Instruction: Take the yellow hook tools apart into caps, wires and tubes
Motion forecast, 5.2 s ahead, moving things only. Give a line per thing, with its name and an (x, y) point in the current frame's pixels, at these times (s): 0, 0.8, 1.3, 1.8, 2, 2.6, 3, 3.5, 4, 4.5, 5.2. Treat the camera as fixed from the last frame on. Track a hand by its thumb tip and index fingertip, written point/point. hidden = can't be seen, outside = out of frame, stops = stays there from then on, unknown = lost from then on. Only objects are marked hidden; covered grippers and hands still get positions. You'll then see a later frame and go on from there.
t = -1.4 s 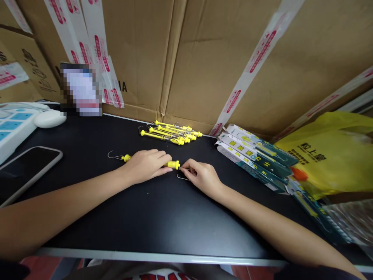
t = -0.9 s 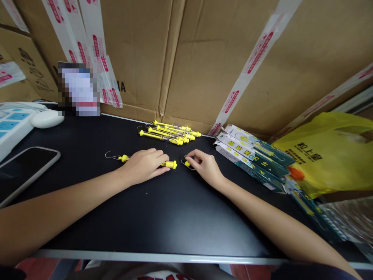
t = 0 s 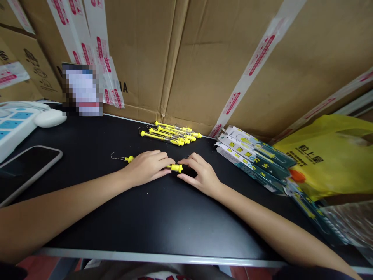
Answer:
yellow hook tool rod: (150, 163) (150, 162) (150, 161) (148, 161) (147, 160) (141, 157) stops
long yellow cap: (177, 168) (179, 167) (184, 164) (186, 163) (185, 164) (183, 168) (183, 175) (191, 173) (191, 165) (181, 166) (185, 165)
clear plastic tube: (159, 165) (161, 164) (163, 163) (162, 162) (161, 161) (148, 157) stops
left hand: (170, 170)/(173, 164) (168, 169)/(172, 164) (166, 167)/(170, 162) (164, 165)/(166, 160) (166, 167)/(169, 160) (172, 170)/(172, 169) (168, 166)/(169, 166) (170, 170)/(172, 170) (179, 205)/(183, 203) (184, 201)/(198, 204) (176, 171)/(174, 171)
right hand: (180, 175)/(179, 165) (182, 173)/(182, 167) (186, 168)/(184, 163) (188, 166)/(186, 162) (188, 167)/(185, 163) (184, 173)/(183, 168) (187, 177)/(181, 171) (188, 175)/(180, 168) (189, 168)/(183, 160) (188, 169)/(183, 161) (185, 167)/(184, 161)

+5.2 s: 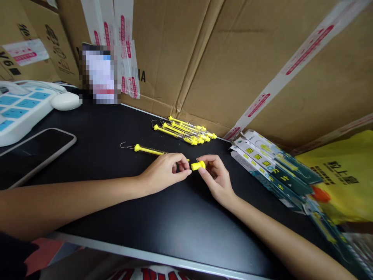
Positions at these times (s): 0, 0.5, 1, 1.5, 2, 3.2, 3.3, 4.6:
long yellow cap: (198, 166) (196, 168) (195, 168) (208, 153) (202, 154) (202, 151) stops
small yellow cap: (205, 163) (205, 163) (205, 163) (205, 163) hidden (203, 162) (203, 162) (194, 157)
clear plastic tube: (159, 152) (159, 152) (159, 152) (159, 152) (159, 154) (169, 156) (170, 157) (175, 157)
left hand: (190, 172)/(188, 171) (188, 170)/(186, 171) (182, 167)/(183, 169) (179, 164)/(181, 165) (182, 167)/(183, 168) (178, 163)/(181, 156) (175, 164)/(178, 155) (179, 162)/(180, 157)
right hand: (200, 168)/(199, 162) (197, 172)/(198, 164) (195, 173)/(198, 166) (208, 155)/(207, 149) (200, 163)/(198, 153) (204, 166)/(206, 164) (204, 163)/(205, 163) (198, 168)/(195, 161)

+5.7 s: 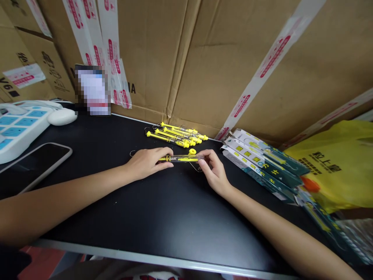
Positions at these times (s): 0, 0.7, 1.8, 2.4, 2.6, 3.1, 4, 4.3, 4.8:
yellow hook tool rod: (161, 159) (165, 156) (166, 157) (166, 162) (165, 164) (163, 169) stops
clear plastic tube: (181, 158) (199, 149) (212, 149) stops
flat yellow connector: (189, 159) (196, 152) (192, 166) (192, 167) (192, 170) (185, 174) (184, 174) stops
metal wire hook: (133, 153) hidden hidden hidden (141, 154) (142, 157) stops
left hand: (171, 164)/(171, 156) (167, 162)/(173, 152) (167, 158)/(168, 158) (169, 166)/(172, 160) (177, 170)/(179, 163) (177, 171)/(177, 173) (178, 174)/(178, 173) (177, 175)/(179, 176) (179, 176)/(180, 177)
right hand: (199, 160)/(198, 158) (220, 146)/(215, 149) (215, 155)/(211, 146) (190, 169)/(191, 167) (190, 170)/(190, 172) (189, 176)/(186, 173) (185, 176)/(182, 179) (185, 176)/(182, 182) (184, 178)/(182, 183)

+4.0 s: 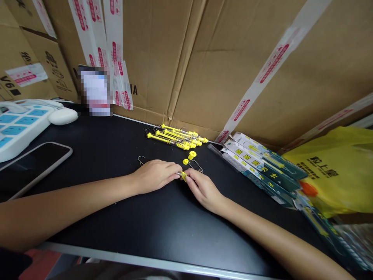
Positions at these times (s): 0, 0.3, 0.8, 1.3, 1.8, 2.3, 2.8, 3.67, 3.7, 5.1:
yellow hook tool rod: (163, 171) (164, 172) (163, 173) (164, 174) (164, 172) (164, 172) (163, 173) hidden hidden (173, 169)
flat yellow connector: (185, 177) (184, 178) (182, 178) (187, 183) (186, 180) (184, 176) (182, 177) (198, 160) (197, 160) (193, 163)
left hand: (179, 176)/(178, 175) (178, 177)/(179, 178) (179, 178)/(180, 179) (179, 180)/(181, 179) (178, 176)/(178, 176) (176, 176)/(176, 177) (174, 177)/(174, 178) (175, 171)/(174, 172) (175, 172)/(174, 172) (173, 168)/(178, 161)
right hand: (186, 178)/(182, 182) (186, 179)/(183, 185) (184, 180)/(182, 185) (182, 184)/(184, 189) (183, 182)/(182, 182) (186, 179)/(182, 183) (186, 178)/(185, 185) (200, 161)/(197, 161) (200, 162)/(196, 161) (190, 177)/(192, 178)

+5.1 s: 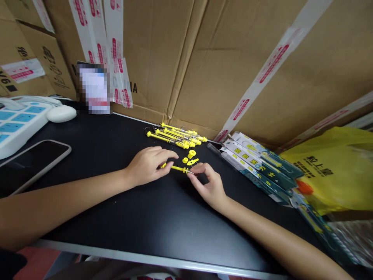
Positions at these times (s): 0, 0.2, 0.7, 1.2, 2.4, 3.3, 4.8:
yellow hook tool rod: (173, 167) (177, 165) (176, 158) (185, 167) (176, 175) (177, 178) (180, 182)
metal wire hook: hidden hidden hidden hidden (180, 178) (177, 184) (180, 189)
left hand: (173, 166)/(177, 159) (173, 169)/(180, 162) (171, 165)/(175, 166) (171, 170)/(174, 169) (177, 197)/(173, 176) (181, 196)/(174, 181) (182, 198)/(170, 184)
right hand: (189, 175)/(192, 176) (190, 174)/(192, 175) (193, 173)/(195, 161) (187, 175)/(185, 177) (179, 191)/(179, 187) (185, 173)/(185, 182) (184, 175)/(186, 187)

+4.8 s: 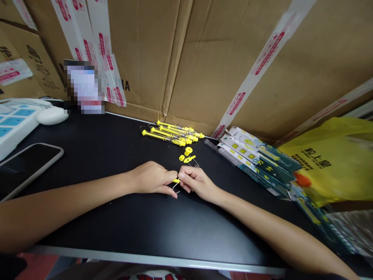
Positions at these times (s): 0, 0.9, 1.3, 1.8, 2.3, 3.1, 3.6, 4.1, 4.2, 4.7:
yellow hook tool rod: (175, 180) (174, 183) (175, 180) (176, 181) (174, 182) (178, 184) (177, 186) (179, 189) (177, 222) (173, 172)
metal wire hook: (176, 187) (176, 189) (177, 187) (178, 187) (177, 188) (180, 189) (179, 190) (185, 184) (187, 178) (194, 159)
left hand: (178, 196)/(166, 182) (176, 197)/(167, 181) (176, 194)/(167, 179) (176, 193)/(165, 180) (175, 194)/(166, 181) (181, 197)/(169, 181) (180, 199)/(171, 182) (183, 208)/(170, 193) (184, 218)/(166, 202) (166, 173)/(166, 174)
right hand: (179, 174)/(182, 185) (175, 176)/(183, 186) (176, 171)/(182, 183) (178, 170)/(184, 183) (175, 174)/(185, 184) (181, 173)/(188, 186) (177, 177)/(185, 189) (192, 160)/(196, 174) (211, 144)/(214, 159) (194, 151)/(195, 160)

